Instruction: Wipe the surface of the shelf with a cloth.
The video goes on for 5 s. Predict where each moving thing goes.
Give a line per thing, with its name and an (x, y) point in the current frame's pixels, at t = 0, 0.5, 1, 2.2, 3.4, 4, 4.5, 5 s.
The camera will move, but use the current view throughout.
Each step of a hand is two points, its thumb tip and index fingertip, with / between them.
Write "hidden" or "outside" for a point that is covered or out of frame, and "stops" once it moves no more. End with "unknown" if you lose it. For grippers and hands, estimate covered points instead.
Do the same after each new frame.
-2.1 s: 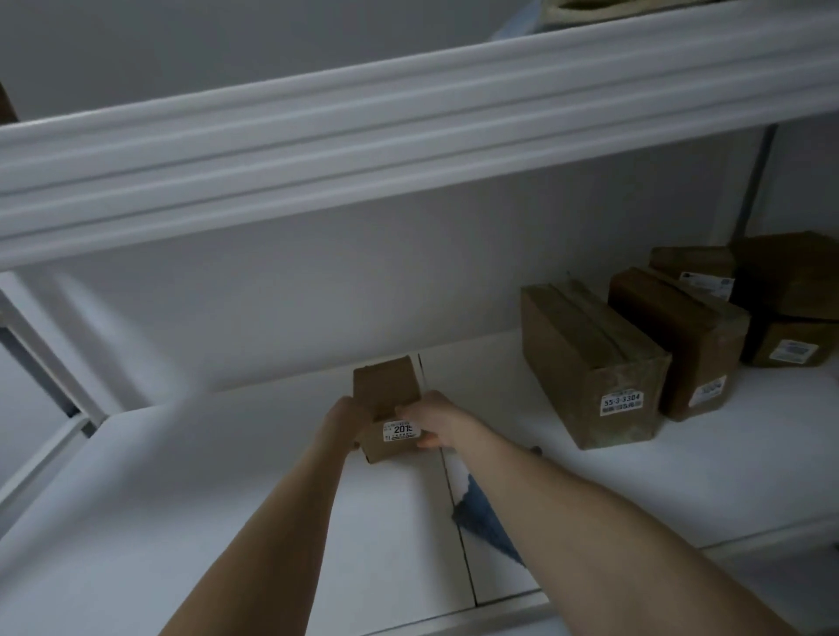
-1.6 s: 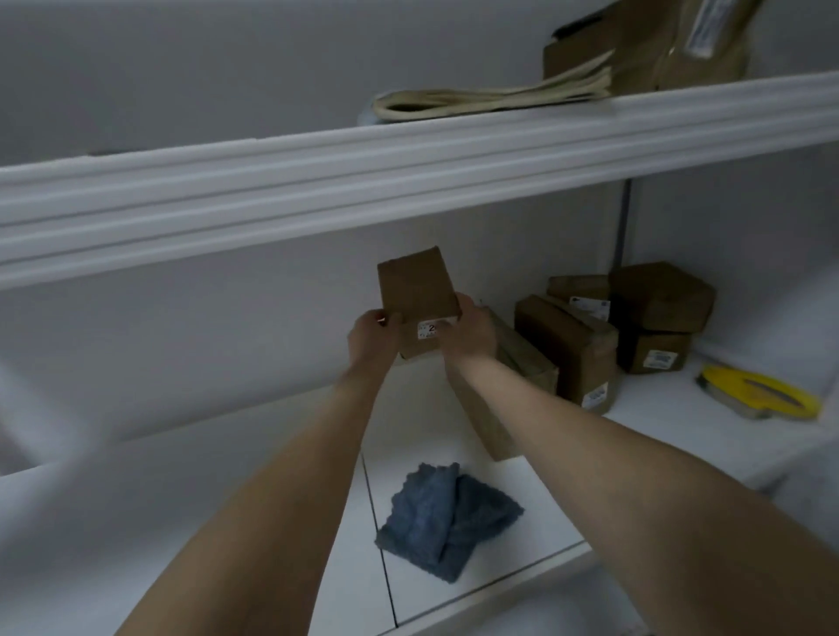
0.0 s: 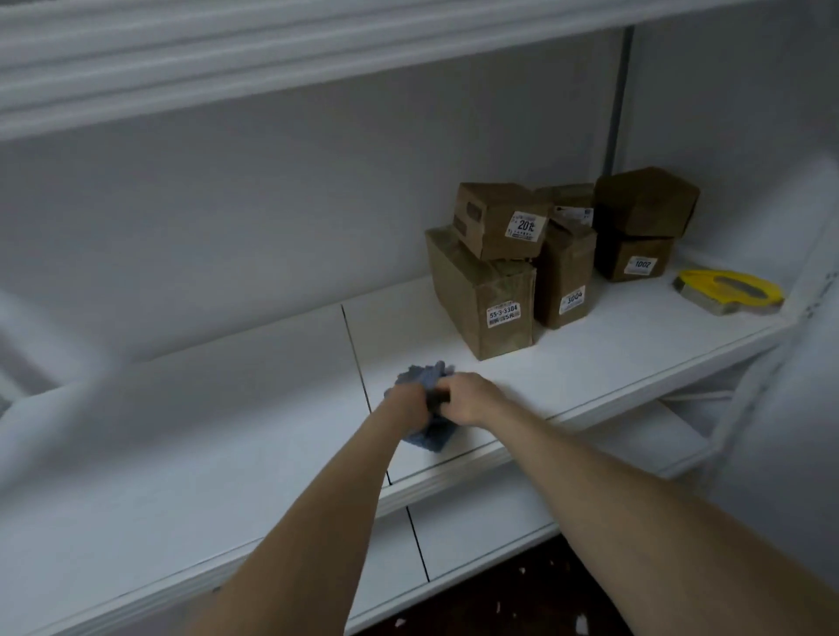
blue cloth: (430, 404) (402, 339) (377, 297) (447, 395) (423, 418) (268, 434) (338, 432) (348, 452)
left hand: (438, 404)/(428, 386) (393, 361)/(392, 349) (366, 315)/(365, 310) (448, 423)/(455, 403) (433, 459)/(433, 440) (277, 478)/(268, 453) (351, 456)/(355, 445) (333, 454)/(330, 450)
right hand: (441, 403)/(433, 391) (408, 356)/(411, 338) (376, 315)/(382, 294) (470, 424)/(469, 405) (468, 429)/(463, 415) (283, 461)/(287, 455) (367, 443)/(375, 430) (385, 427)/(395, 415)

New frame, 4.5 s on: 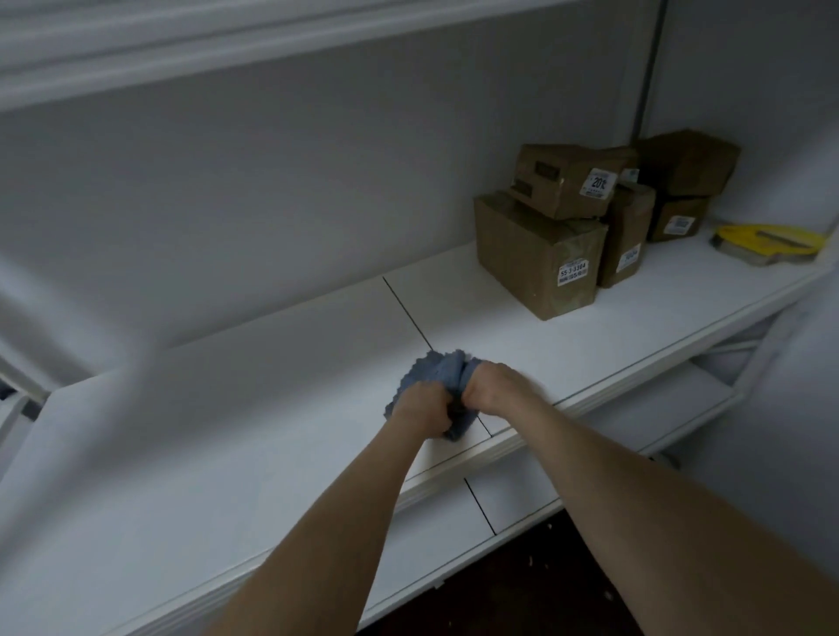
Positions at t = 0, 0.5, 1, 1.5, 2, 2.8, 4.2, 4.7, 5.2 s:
blue cloth: (443, 388) (459, 403) (464, 400) (476, 407) (399, 370) (403, 385) (332, 472) (459, 399) (304, 390)
left hand: (447, 413)/(445, 404) (431, 412)/(423, 409) (438, 383)/(431, 384) (450, 411)/(438, 414) (365, 356)/(369, 366) (404, 393)/(395, 380) (323, 454)/(318, 438) (463, 425)/(455, 407) (306, 425)/(300, 415)
right hand: (461, 400)/(462, 388) (480, 382)/(483, 372) (475, 360)/(470, 361) (464, 386)/(492, 378) (426, 361)/(433, 363) (413, 398)/(412, 388) (335, 481)/(331, 455) (474, 416)/(461, 403) (325, 418)/(319, 398)

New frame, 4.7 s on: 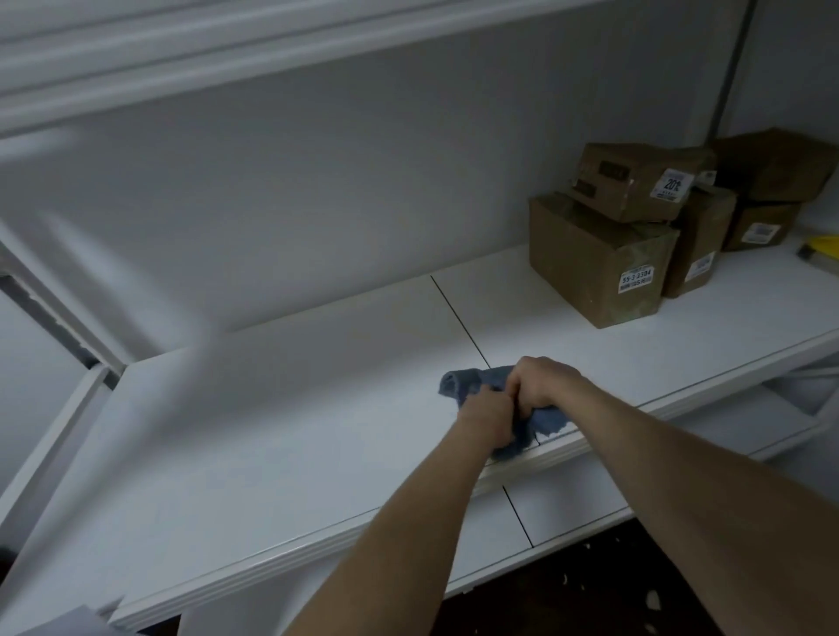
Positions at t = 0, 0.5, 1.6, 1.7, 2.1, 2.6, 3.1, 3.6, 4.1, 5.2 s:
blue cloth: (506, 404) (351, 382) (347, 306) (365, 297) (385, 291) (356, 337) (411, 385) (248, 440) (359, 450) (222, 465)
left hand: (508, 431)/(500, 411) (352, 416)/(346, 406) (345, 324)/(343, 319) (363, 314)/(361, 308) (381, 307)/(380, 307) (348, 362)/(346, 365) (411, 417)/(408, 411) (253, 463)/(252, 460) (358, 479)/(360, 473) (226, 462)/(229, 451)
right hand: (522, 422)/(507, 408) (370, 411)/(365, 391) (361, 318)/(358, 312) (378, 310)/(377, 301) (392, 306)/(393, 301) (369, 357)/(369, 357) (435, 419)/(438, 415) (266, 467)/(279, 450) (370, 475)/(394, 441) (230, 476)/(257, 451)

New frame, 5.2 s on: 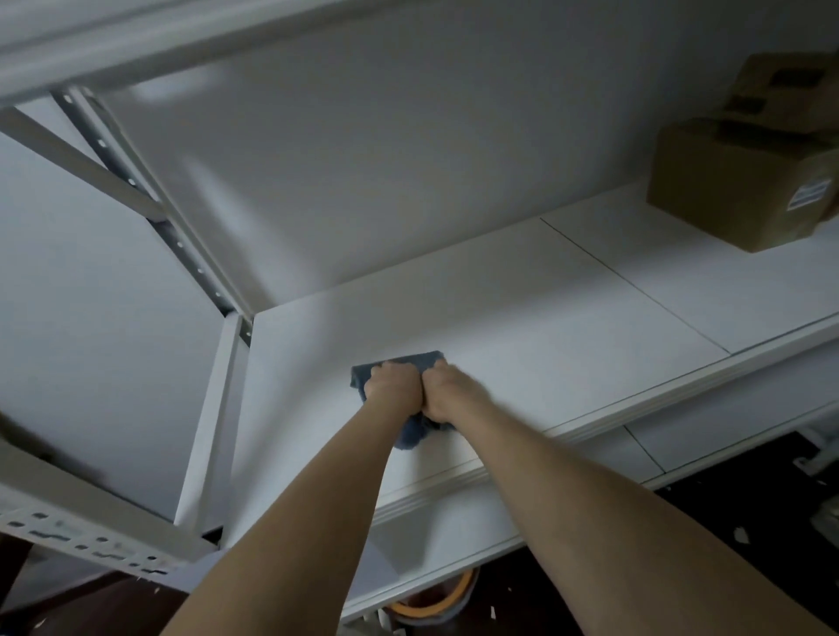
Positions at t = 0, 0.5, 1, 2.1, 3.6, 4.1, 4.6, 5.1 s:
blue cloth: (404, 389) (379, 410) (371, 362) (434, 295) (764, 296) outside outside outside
left hand: (410, 386)/(403, 379) (393, 410)/(389, 409) (400, 365)/(376, 353) (448, 307)/(453, 311) (786, 320)/(768, 301) unknown
right hand: (420, 397)/(431, 378) (415, 397)/(408, 410) (439, 343)/(429, 338) (517, 301)/(507, 294) (810, 303)/(799, 298) outside outside outside

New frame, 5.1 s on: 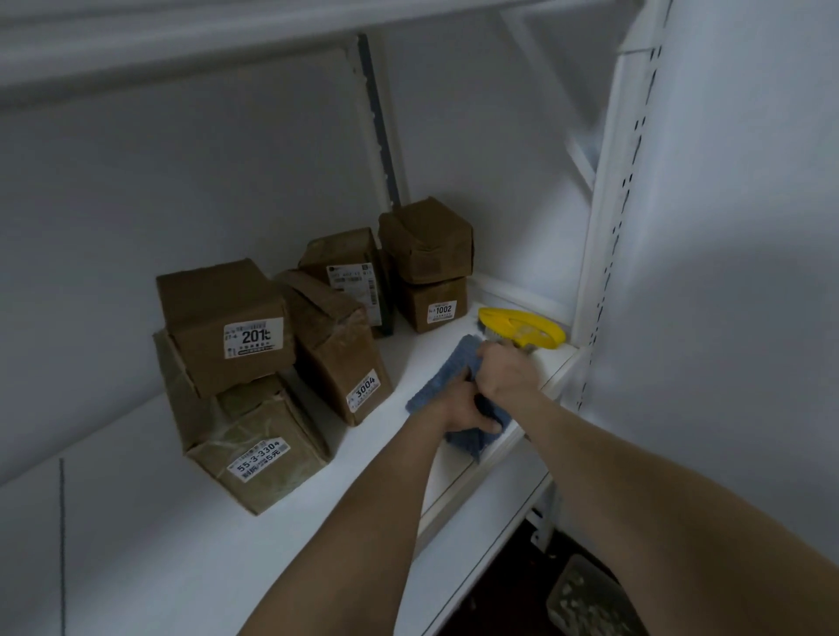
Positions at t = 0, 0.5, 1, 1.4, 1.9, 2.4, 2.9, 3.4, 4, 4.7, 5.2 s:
small cardboard box labeled 2015: (225, 325) (225, 325) (225, 325) (225, 325) (196, 315) outside outside outside outside stops
long taped cardboard box labeled 55-3-3304: (243, 430) (243, 430) (243, 430) (243, 430) (243, 430) (243, 430) (243, 430) (243, 430) (243, 430) (146, 460) (35, 540)
blue cloth: (461, 393) (473, 399) (446, 407) stops
left hand: (496, 426)/(488, 393) (452, 431)/(437, 393) (393, 372)/(394, 363) (267, 284)/(282, 297) (131, 310)/(158, 333) outside outside outside (13, 486)/(4, 483) (65, 464)/(73, 477) outside
right hand: (485, 362)/(482, 349) (476, 391)/(474, 365) (402, 332)/(404, 317) (304, 254)/(313, 270) (191, 275)/(216, 305) (20, 435)/(22, 461) outside outside (59, 412)/(70, 381) (95, 445)/(147, 422) outside/(22, 516)

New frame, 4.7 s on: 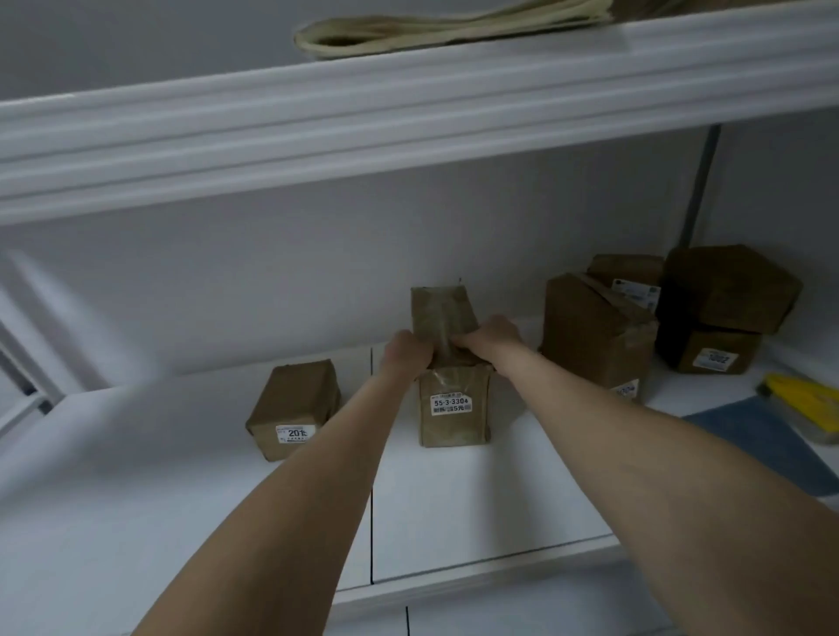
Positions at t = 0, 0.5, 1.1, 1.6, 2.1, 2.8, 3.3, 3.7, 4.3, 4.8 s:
small cardboard box labeled 2015: (294, 409) (294, 409) (294, 409) (302, 408) (188, 427) (167, 432) stops
long taped cardboard box labeled 55-3-3304: (450, 367) (386, 383) (384, 384) (384, 384) (384, 384) (378, 390) (345, 391) (296, 407) stops
left hand: (430, 343)/(423, 355) (359, 359)/(354, 368) (313, 369)/(311, 377) (259, 420)/(262, 424) (132, 424)/(136, 433) (307, 362)/(298, 368) (310, 376)/(310, 391) (249, 393)/(249, 402) (441, 333)/(440, 347) (611, 327)/(593, 340)
right hand: (448, 339)/(469, 341) (389, 358)/(400, 362) (345, 320)/(350, 311) (283, 407)/(289, 414) (167, 427)/(168, 428) (355, 334)/(376, 321) (347, 366)/(363, 368) (292, 383)/(308, 382) (458, 327)/(461, 338) (637, 311)/(642, 319)

